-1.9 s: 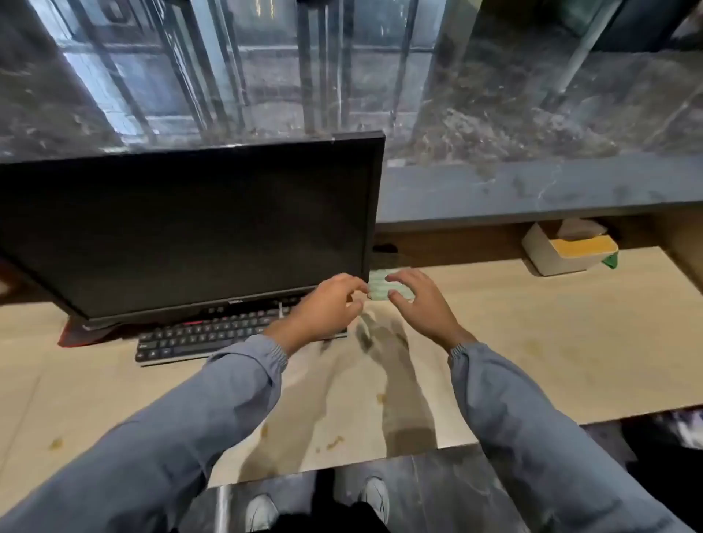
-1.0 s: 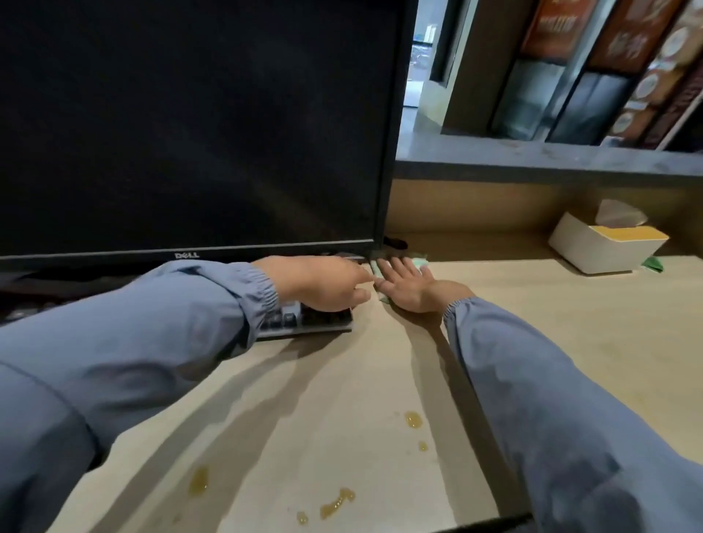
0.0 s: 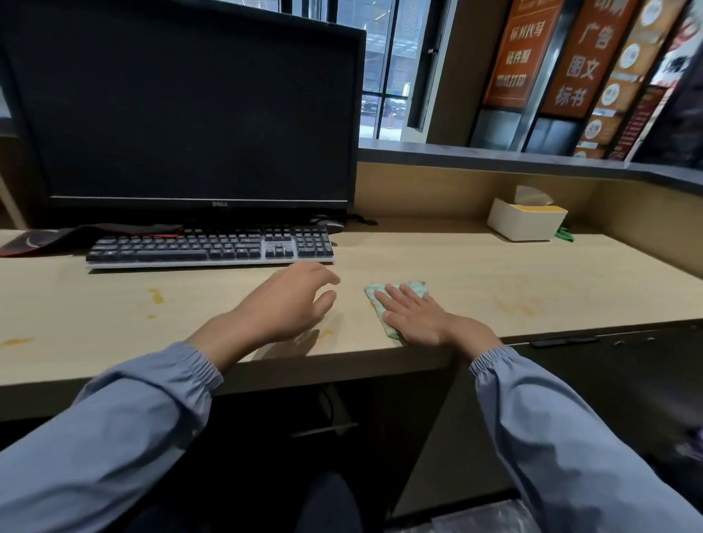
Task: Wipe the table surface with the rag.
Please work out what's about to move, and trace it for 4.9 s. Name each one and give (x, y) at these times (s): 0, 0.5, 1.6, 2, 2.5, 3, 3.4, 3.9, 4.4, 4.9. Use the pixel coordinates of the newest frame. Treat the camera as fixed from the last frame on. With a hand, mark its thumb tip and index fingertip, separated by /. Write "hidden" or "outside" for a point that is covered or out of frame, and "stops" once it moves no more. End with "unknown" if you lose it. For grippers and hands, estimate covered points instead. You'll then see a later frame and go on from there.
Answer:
green and white rag: (401, 306) (393, 303) (361, 243) (371, 277) (384, 311) (371, 259) (364, 234) (374, 244) (401, 308) (389, 292)
left hand: (334, 289)/(338, 277) (306, 305)/(301, 295) (302, 302)/(290, 294) (302, 306)/(291, 300) (304, 305)/(293, 299) (303, 303)/(288, 299) (303, 302)/(290, 298) (303, 303)/(288, 295) stops
right hand: (387, 311)/(378, 289) (377, 309)/(370, 287) (346, 247)/(344, 236) (357, 283)/(351, 264) (366, 316)/(358, 292) (353, 261)/(352, 249) (351, 234)/(355, 227) (358, 248)/(358, 237) (385, 313)/(378, 289) (373, 296)/(367, 276)

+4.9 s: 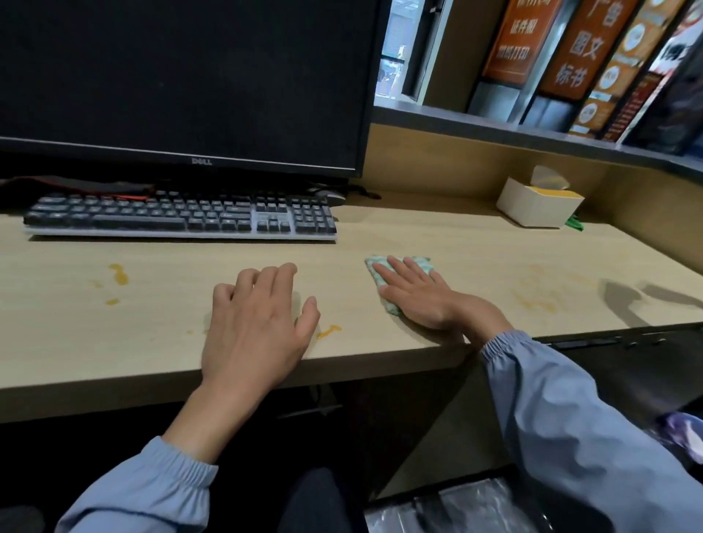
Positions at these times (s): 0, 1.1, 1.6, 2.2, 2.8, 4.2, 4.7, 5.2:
green and white rag: (402, 281) (374, 212) (396, 273) (402, 308) (356, 223) (405, 316) (416, 281) (386, 220)
left hand: (308, 297)/(287, 275) (305, 293)/(282, 281) (307, 296)/(282, 281) (309, 295)/(283, 282) (305, 291)/(285, 289) (303, 299)/(284, 291) (312, 300)/(293, 287) (310, 295)/(290, 285)
right hand: (384, 286)/(376, 261) (357, 213)/(356, 203) (381, 278)/(371, 255) (387, 315)/(373, 286) (343, 226)/(340, 216) (391, 322)/(378, 291) (397, 285)/(390, 262) (369, 223)/(367, 211)

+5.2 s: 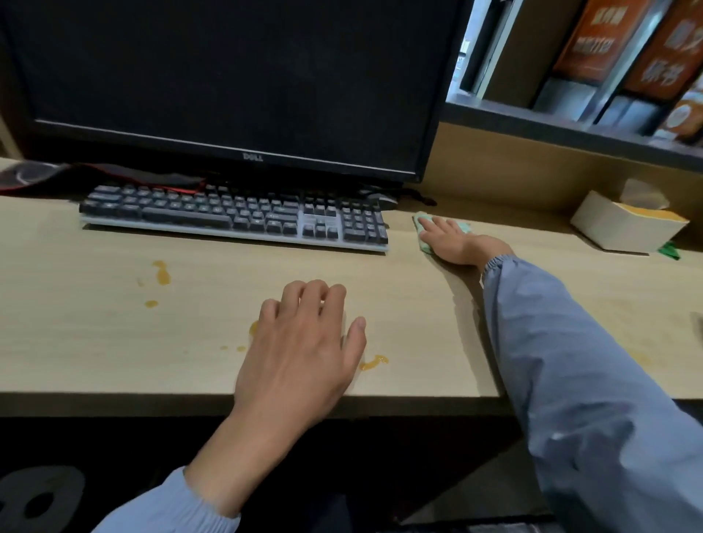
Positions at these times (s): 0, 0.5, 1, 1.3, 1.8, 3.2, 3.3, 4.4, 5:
green and white rag: (443, 232) (438, 221) (455, 267) (469, 312) (471, 340) (422, 267) (427, 284) (447, 288) (435, 220)
left hand: (356, 320)/(335, 303) (350, 318)/(332, 302) (351, 323)/(333, 306) (350, 324)/(331, 311) (352, 321)/(332, 309) (343, 324)/(329, 312) stops
right hand: (424, 234)/(422, 219) (420, 220)/(421, 210) (435, 270)/(429, 250) (450, 316)/(444, 285) (447, 340)/(438, 305) (399, 269)/(393, 248) (404, 286)/(398, 260) (425, 289)/(417, 264) (417, 216)/(419, 210)

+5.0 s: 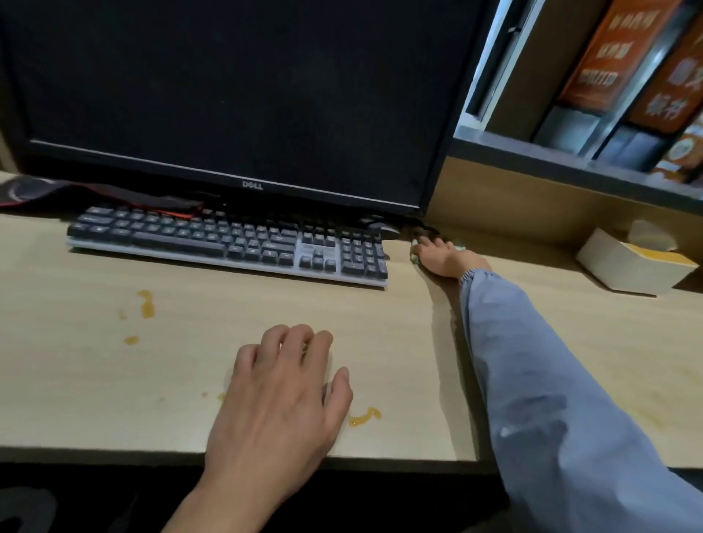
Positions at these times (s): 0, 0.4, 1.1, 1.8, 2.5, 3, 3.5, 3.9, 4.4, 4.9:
green and white rag: (437, 252) (444, 265) (502, 417) (436, 319) (428, 412) (384, 358) (373, 322) (394, 426) (340, 357) (327, 318)
left hand: (337, 375)/(320, 351) (338, 373)/(319, 350) (343, 376)/(323, 348) (334, 372)/(320, 352) (257, 427)/(270, 409) (175, 336)/(180, 320) (178, 333)/(175, 312) (189, 344)/(186, 314) (181, 350)/(184, 317) (182, 347)/(186, 319)
right hand: (419, 247)/(421, 240) (425, 265)/(424, 249) (479, 422)/(464, 373) (415, 318)/(410, 290) (405, 419)/(392, 367) (361, 359)/(353, 322) (351, 324)/(346, 294) (374, 432)/(359, 376) (312, 360)/(308, 319) (301, 320)/(299, 287)

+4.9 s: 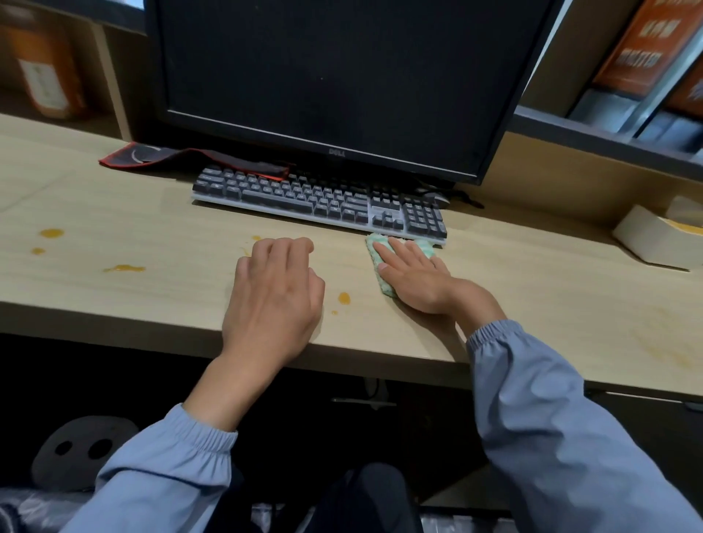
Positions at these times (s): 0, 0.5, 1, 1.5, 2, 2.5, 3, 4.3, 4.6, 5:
green and white rag: (402, 264) (404, 313) (385, 255) (465, 269) (387, 255) (445, 267) (402, 320) (428, 271) (412, 313) (367, 299)
left hand: (304, 273)/(302, 253) (309, 268)/(304, 254) (312, 259)/(307, 259) (306, 256)/(301, 261) (302, 256)/(298, 263) (304, 257)/(298, 261) (308, 260)/(300, 260) (303, 263)/(296, 271) (300, 261)/(295, 268) (296, 259)/(295, 265)
right hand: (382, 263)/(376, 239) (382, 314)/(371, 280) (363, 254)/(360, 232) (444, 266)/(444, 247) (362, 254)/(363, 230) (425, 267)/(427, 242) (381, 327)/(375, 287) (406, 268)/(406, 244) (388, 315)/(383, 279) (337, 299)/(338, 265)

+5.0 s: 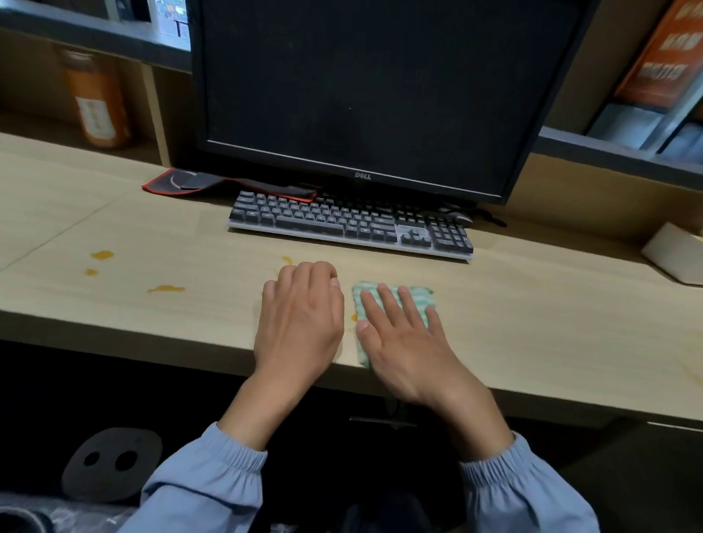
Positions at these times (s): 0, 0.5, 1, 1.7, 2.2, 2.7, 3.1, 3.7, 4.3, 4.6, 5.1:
green and white rag: (395, 321) (380, 286) (366, 285) (349, 274) (347, 275) (347, 308) (344, 286) (343, 269) (376, 291) (350, 312) (340, 281)
left hand: (327, 281)/(326, 286) (292, 333)/(279, 314) (263, 358)/(246, 318) (264, 355)/(247, 316) (252, 352)/(248, 318) (253, 350)/(247, 316) (247, 351)/(246, 317) stops
right hand: (366, 321)/(366, 287) (357, 285)/(356, 259) (342, 284)/(340, 257) (322, 272)/(324, 249) (323, 274)/(323, 248) (320, 309)/(318, 275) (317, 286)/(321, 257) (318, 266)/(322, 244) (350, 288)/(353, 262) (319, 308)/(323, 275) (312, 279)/(317, 254)

